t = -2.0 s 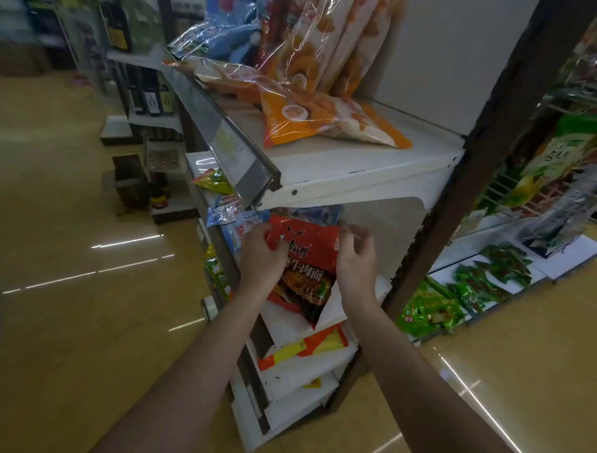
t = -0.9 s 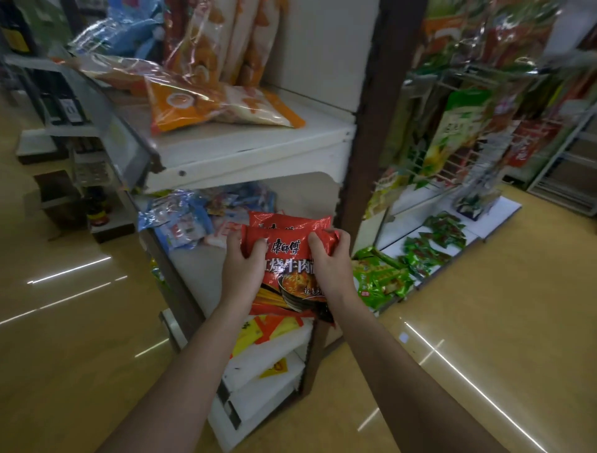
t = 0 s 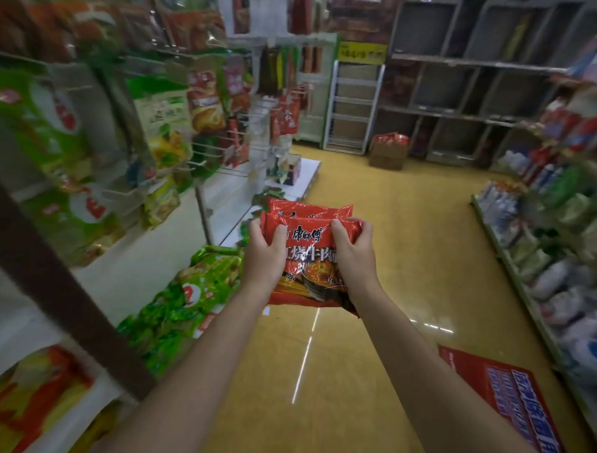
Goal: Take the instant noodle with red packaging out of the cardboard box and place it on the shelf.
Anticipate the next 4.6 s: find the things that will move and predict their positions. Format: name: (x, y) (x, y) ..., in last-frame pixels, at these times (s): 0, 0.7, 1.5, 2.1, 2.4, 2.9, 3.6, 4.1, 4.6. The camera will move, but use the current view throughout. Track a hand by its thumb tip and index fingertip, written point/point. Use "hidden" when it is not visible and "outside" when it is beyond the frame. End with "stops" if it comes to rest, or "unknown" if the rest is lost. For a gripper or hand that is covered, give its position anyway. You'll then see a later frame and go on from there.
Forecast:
pair of red instant noodle packets: (309, 257) (360, 168) (397, 124) (398, 101) (398, 98) (400, 89) (401, 83) (402, 85) (399, 90)
left hand: (282, 222)/(275, 221) (347, 145)/(343, 147) (389, 109)/(383, 111) (392, 89)/(388, 91) (394, 86)/(390, 89) (397, 79)/(394, 81) (398, 75)/(394, 79) (402, 79)/(398, 82) (397, 86)/(394, 87)
right hand: (334, 219)/(342, 221) (379, 146)/(385, 152) (409, 111)/(412, 115) (408, 90)/(411, 93) (408, 88)/(409, 92) (409, 81)/(409, 84) (410, 76)/(411, 79) (410, 80)/(410, 83) (404, 86)/(406, 88)

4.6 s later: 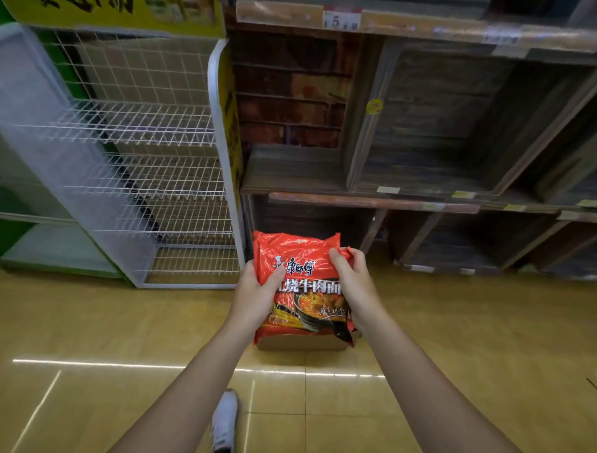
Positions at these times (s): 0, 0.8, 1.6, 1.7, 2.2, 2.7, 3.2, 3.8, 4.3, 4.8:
pair of red instant noodle packets: (302, 288) (285, 266) (273, 281) (274, 284) (283, 292) (276, 285) (279, 270) (278, 275) (284, 265) (276, 225)
red instant noodle packet: hidden (297, 245) (302, 268) (303, 269) (316, 253) (303, 287) (294, 294) (295, 289) (291, 285) (282, 254)
left hand: (284, 262)/(271, 256) (283, 260)/(275, 266) (276, 280)/(269, 277) (277, 282)/(270, 279) (283, 285)/(277, 281) (279, 276)/(276, 275) (278, 275)/(275, 269) (275, 272)/(283, 272) (283, 283)/(280, 270) (271, 239)/(268, 233)
right hand: (330, 249)/(340, 248) (295, 256)/(306, 262) (307, 264)/(319, 268) (304, 265)/(319, 272) (320, 251)/(322, 250) (305, 273)/(305, 268) (297, 280)/(300, 278) (303, 273)/(304, 274) (300, 271)/(304, 265) (299, 235)/(300, 234)

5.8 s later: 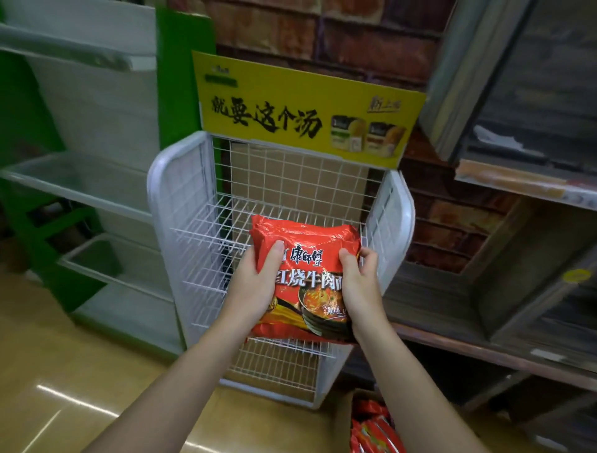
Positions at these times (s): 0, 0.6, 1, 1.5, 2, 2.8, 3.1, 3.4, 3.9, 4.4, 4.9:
pair of red instant noodle packets: (303, 229) (251, 172) (235, 169) (233, 170) (231, 173) (232, 172) (232, 172) (232, 172) (232, 172) hidden hidden
red instant noodle packet: (305, 283) (251, 217) (237, 209) (234, 208) (231, 209) (228, 195) (226, 197) (226, 197) (226, 197) hidden hidden
left hand: (278, 241)/(281, 243) (232, 172)/(231, 176) (220, 172)/(219, 175) (217, 172)/(216, 171) (229, 198)/(208, 178) (228, 192)/(215, 175) (251, 197)/(245, 182) (291, 237)/(285, 219) (463, 366)/(454, 336) outside/(520, 425) (413, 432)/(412, 417)
right hand: (342, 246)/(347, 249) (271, 185)/(277, 186) (251, 179)/(257, 178) (245, 183)/(248, 180) (226, 192)/(245, 180) (248, 180)/(265, 176) (283, 187)/(293, 186) (335, 236)/(340, 231) (526, 385)/(519, 366) outside (444, 446)/(441, 436)

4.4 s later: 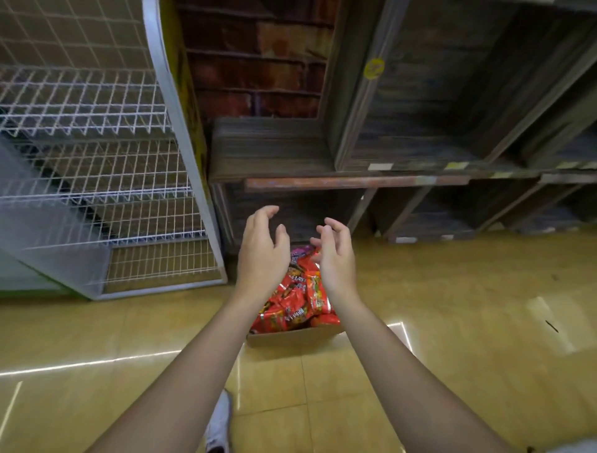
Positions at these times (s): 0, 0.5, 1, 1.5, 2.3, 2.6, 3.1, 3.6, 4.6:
red instant noodle packet: (274, 285) (274, 285) (267, 279) (277, 277) (269, 279) (267, 279) (262, 273) (264, 276) hidden
red instant noodle packet: hidden (331, 290) (331, 290) (331, 290) (308, 280) (308, 279) (299, 282) (277, 286) (263, 274)
red instant noodle packet: hidden (267, 322) (267, 322) (267, 322) (267, 322) (267, 322) (267, 322) (267, 322) (277, 301)
left hand: (281, 222)/(277, 203) (266, 259)/(266, 249) (255, 273)/(255, 266) (270, 278)/(265, 275) (260, 276)/(257, 277) (260, 277)/(257, 278) (257, 274)/(257, 272) (276, 289)/(267, 273) (265, 283)/(249, 271)
right hand: (325, 226)/(324, 216) (292, 261)/(292, 255) (272, 294)/(270, 278) (288, 266)/(286, 269) (314, 279)/(317, 270) (322, 280)/(321, 273) (298, 284)/(300, 270) (277, 281)/(271, 269) (290, 291)/(288, 291)

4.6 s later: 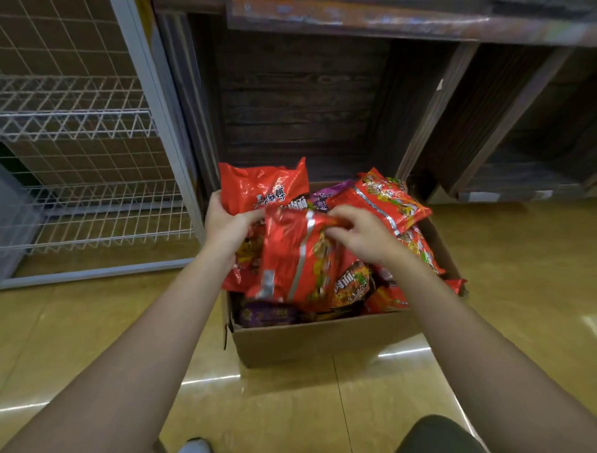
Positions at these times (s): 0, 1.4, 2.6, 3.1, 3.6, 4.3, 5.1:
red instant noodle packet: hidden hidden (289, 161) (285, 122) outside hidden outside
red instant noodle packet: (266, 196) (247, 199) (272, 175) (289, 128) hidden hidden outside
red instant noodle packet: (297, 257) (303, 209) (312, 214) (304, 190) hidden hidden hidden
left hand: (270, 209)/(237, 190) (256, 191)/(242, 198) (279, 164)/(266, 167) (280, 141)/(259, 129) unknown
right hand: (324, 230)/(321, 228) (314, 215)/(331, 191) (327, 175)/(336, 174) (328, 136)/(341, 135) unknown

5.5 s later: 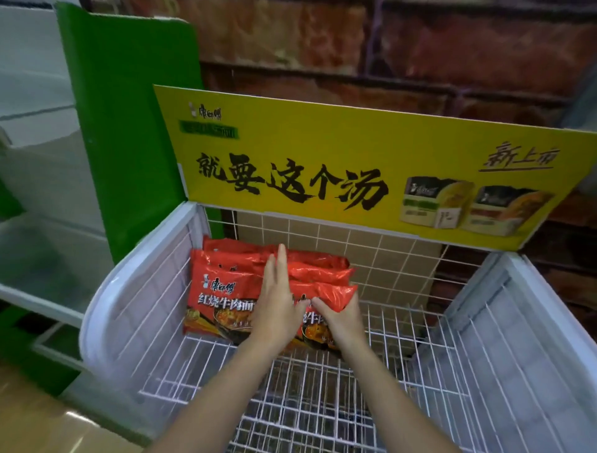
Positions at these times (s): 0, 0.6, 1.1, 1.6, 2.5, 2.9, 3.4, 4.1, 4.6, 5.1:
red instant noodle packet: (312, 318) (310, 315) (297, 315) (297, 315) hidden hidden hidden hidden hidden hidden
left hand: (310, 297)/(278, 242) (301, 322)/(312, 272) (388, 361)/(387, 331) outside outside outside outside outside outside outside
right hand: (309, 299)/(331, 281) (314, 294)/(336, 280) (424, 342)/(417, 333) outside outside outside outside outside outside outside

